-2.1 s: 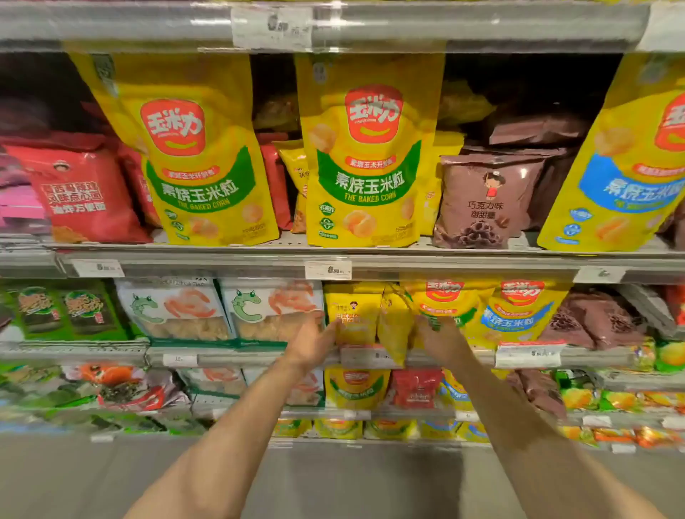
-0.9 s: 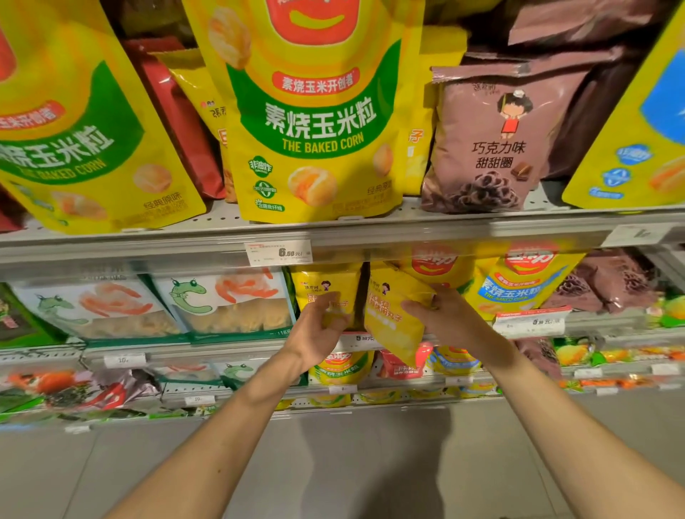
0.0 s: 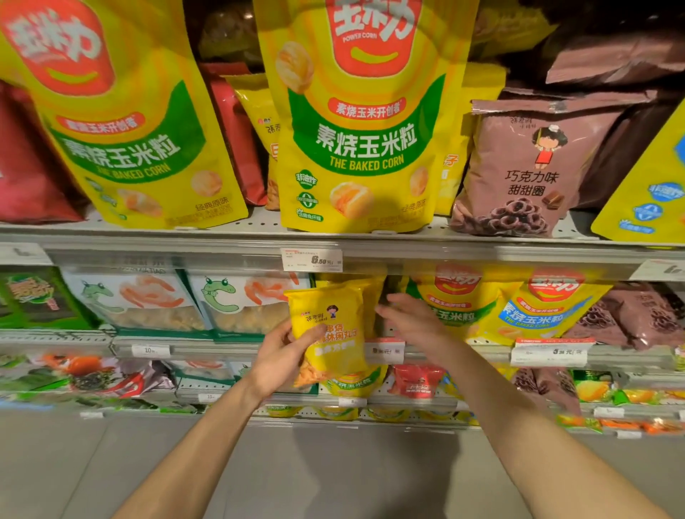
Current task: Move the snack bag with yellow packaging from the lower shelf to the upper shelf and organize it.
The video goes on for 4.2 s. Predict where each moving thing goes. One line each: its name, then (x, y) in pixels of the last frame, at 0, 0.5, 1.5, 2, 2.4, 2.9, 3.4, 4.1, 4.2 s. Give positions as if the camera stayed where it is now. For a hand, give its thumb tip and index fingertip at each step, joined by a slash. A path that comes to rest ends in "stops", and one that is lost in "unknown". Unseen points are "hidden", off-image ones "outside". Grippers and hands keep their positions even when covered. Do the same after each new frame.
small yellow snack bag: (330, 331) (276, 340) (293, 310) (258, 305) (195, 276) (86, 107) (91, 82) outside outside
small yellow snack bag: (365, 295) (342, 308) (340, 351) (265, 445) hidden hidden hidden hidden hidden
yellow and green baked corn pouch: (364, 112) (364, 112) (364, 112) (364, 112) (364, 112) (364, 112) (380, 112) (344, 120) (348, 116)
left hand: (323, 330)/(324, 323) (265, 336)/(267, 332) (307, 312)/(302, 308) (298, 325)/(289, 303) (247, 304)/(247, 264) (155, 123)/(162, 115) (192, 92)/(160, 71) (79, 83)/(76, 73) (72, 89)/(71, 80)
right hand: (373, 306)/(383, 296) (354, 301)/(368, 296) (354, 313)/(357, 315) (322, 314)/(320, 314) (289, 275)/(286, 272) (223, 68)/(320, 88) (406, 22)/(481, 0) (341, 27)/(394, 5) (344, 17)/outside

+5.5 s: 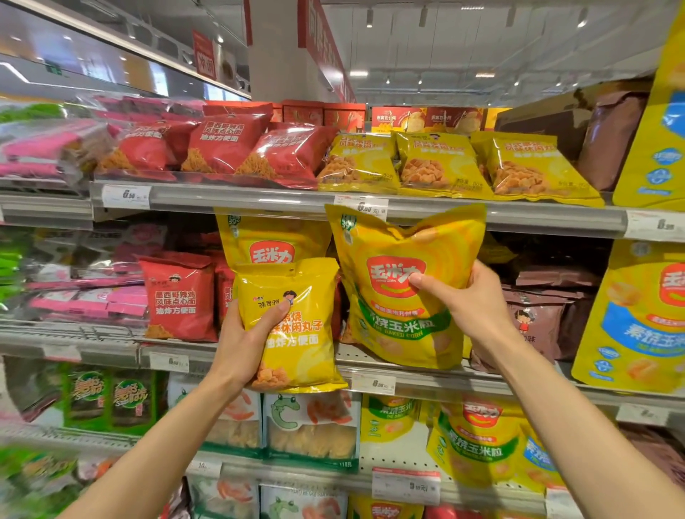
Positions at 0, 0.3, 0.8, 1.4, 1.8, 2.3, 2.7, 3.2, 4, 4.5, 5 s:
small yellow snack bag: (244, 300) (248, 291) (330, 285) (346, 299) (345, 300) (354, 310) (370, 319) (370, 319) (362, 314) (366, 313) (375, 315)
small yellow snack bag: (291, 325) (296, 325) (381, 310) (394, 321) (395, 327) (401, 334) (440, 323) (455, 317) (454, 323) stops
yellow and green baked corn pouch: (407, 287) (424, 302) (499, 385) (479, 384) (471, 383) (483, 386) (529, 394) (548, 408) (529, 397) (531, 395) (504, 390)
left hand: (287, 305)/(266, 287) (293, 302)/(273, 284) (376, 293)/(346, 276) (385, 310)/(334, 289) (382, 316)/(369, 315) (386, 314)/(363, 308) (428, 311)/(372, 298) (445, 305)/(393, 293) (436, 335)/(418, 287) (440, 336)/(425, 290) (391, 327)/(384, 287)
right hand: (415, 276)/(431, 257) (441, 275)/(454, 257) (516, 349)/(524, 328) (493, 346)/(500, 333) (482, 343)/(489, 331) (495, 351)/(502, 336) (548, 360)/(552, 344) (566, 370)/(578, 358) (549, 364)/(555, 351) (551, 362)/(555, 347) (526, 357)/(530, 343)

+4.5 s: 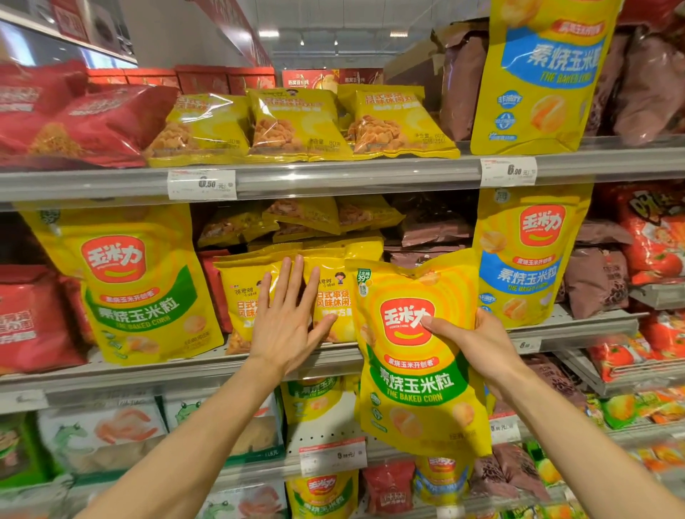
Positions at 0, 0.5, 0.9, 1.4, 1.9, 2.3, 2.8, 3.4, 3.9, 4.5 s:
small yellow snack bag: (246, 302) (262, 302) (261, 296) stops
yellow and green baked corn pouch: (420, 353) (395, 354) (387, 374) (348, 485) (337, 430) (329, 414) (325, 412) (323, 405) (324, 411) (324, 401)
left hand: (331, 312)/(312, 265) (280, 311)/(267, 270) (326, 372)/(299, 337) (329, 503)/(307, 462) (314, 451)/(292, 425) (315, 424)/(292, 406) (305, 403)/(289, 389) (302, 399)/(289, 388) (304, 393)/(290, 391) (316, 401)/(276, 385)
right hand: (424, 321)/(435, 304) (402, 321)/(414, 303) (396, 345)/(405, 322) (363, 478)/(363, 443) (348, 430)/(352, 423) (343, 415)/(349, 408) (337, 406)/(345, 392) (334, 393)/(344, 383) (334, 386)/(341, 389) (337, 402)/(355, 386)

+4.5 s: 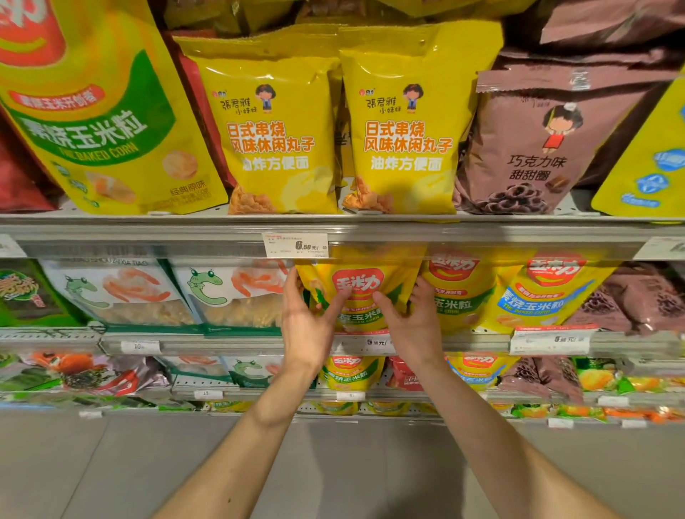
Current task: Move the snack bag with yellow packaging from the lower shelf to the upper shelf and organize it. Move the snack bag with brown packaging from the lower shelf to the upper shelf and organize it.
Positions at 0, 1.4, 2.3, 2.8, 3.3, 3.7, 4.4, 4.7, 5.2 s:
brown chocolate snack bag: (649, 300) (649, 300) (649, 300) (649, 300) (653, 300) (661, 299) (657, 340) (629, 346) (606, 350)
brown chocolate snack bag: (599, 307) (599, 307) (599, 307) (599, 307) (599, 307) (599, 307) (599, 307) (599, 307) (599, 293)
left hand: (349, 287)/(300, 263) (357, 390)/(345, 342) (659, 335)/(626, 316) (639, 328)/(630, 322) (655, 316)/(622, 303) (655, 307)/(627, 299) (668, 339)/(636, 351) (632, 350)/(609, 342) (603, 362)/(589, 357)
right hand: (375, 290)/(400, 275) (482, 388)/(494, 357) outside outside outside/(674, 330) outside outside/(676, 354) (662, 302)/(657, 315) (604, 299)/(611, 304)

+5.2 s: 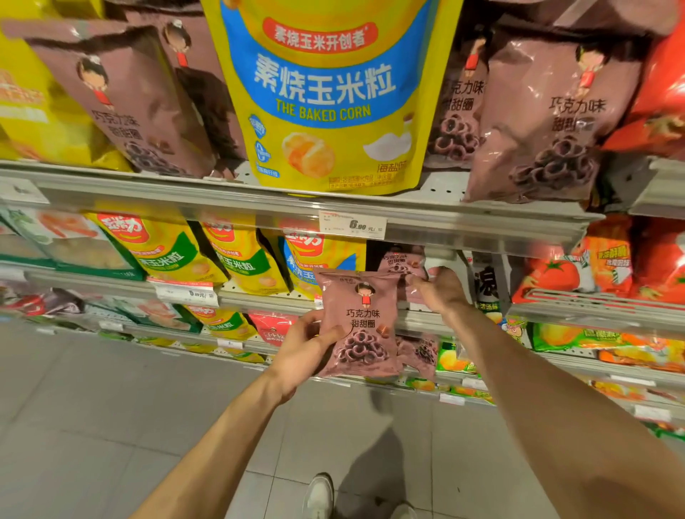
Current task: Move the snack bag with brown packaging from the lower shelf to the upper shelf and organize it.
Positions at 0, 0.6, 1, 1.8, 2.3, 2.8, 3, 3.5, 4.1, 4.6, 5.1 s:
brown chocolate snack bag: (360, 324) (369, 320) (374, 303) (367, 307) (219, 237) outside outside outside outside (33, 108) (183, 74)
brown chocolate snack bag: (402, 272) (442, 297) (426, 318) (440, 349) (311, 313) (84, 134) (90, 120) (47, 118) (16, 131) (127, 145) (254, 114)
yellow and blue baked corn pouch: (326, 70) (326, 70) (326, 70) (326, 70) (326, 70) (326, 70) (341, 30) (342, 43) (330, 79) (431, 190) (496, 173)
left hand: (340, 334)/(339, 329) (356, 320)/(356, 321) (383, 305)/(385, 314) (428, 347)/(382, 294) (328, 316)/(293, 208) (22, 118)/(108, 61) (44, 102)/(94, 55) (13, 108)/(54, 65) (12, 128)/(17, 85) (111, 148)/(130, 92) (269, 127)/(233, 66)
right hand: (410, 278)/(420, 284) (471, 310)/(471, 306) (453, 337)/(449, 324) (475, 384)/(463, 334) (388, 366)/(404, 276) (364, 14)/outside outside (342, 20)/(397, 2) (351, 2)/outside (485, 157)/(489, 111) (577, 136)/(577, 93)

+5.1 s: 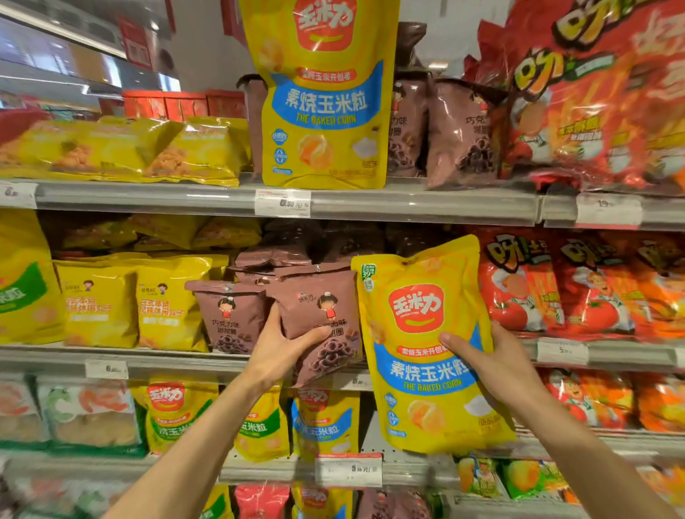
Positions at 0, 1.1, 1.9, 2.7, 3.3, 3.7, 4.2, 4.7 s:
brown chocolate snack bag: (278, 305) (276, 308) (259, 328) (287, 315) (308, 321) stops
brown chocolate snack bag: (320, 325) (316, 322) (303, 346) (339, 335) (368, 311) (362, 315) (352, 321) hidden
yellow and blue baked corn pouch: (428, 348) (419, 344) (425, 350) (448, 348) (469, 354) (456, 352) (426, 351) (415, 389)
brown chocolate snack bag: (229, 317) (229, 317) (208, 324) (215, 328) stops
left hand: (331, 332)/(302, 301) (323, 326)/(290, 312) (304, 352)/(282, 328) (345, 338)/(320, 315) (378, 316)/(345, 304) (361, 326)/(339, 313) (301, 372)/(294, 361) (390, 403)/(371, 373)
right hand: (448, 336)/(449, 317) (438, 334)/(440, 315) (444, 344)/(449, 322) (470, 343)/(480, 322) (495, 348)/(499, 326) (477, 349)/(483, 326) (445, 348)/(452, 328) (436, 393)/(440, 369)

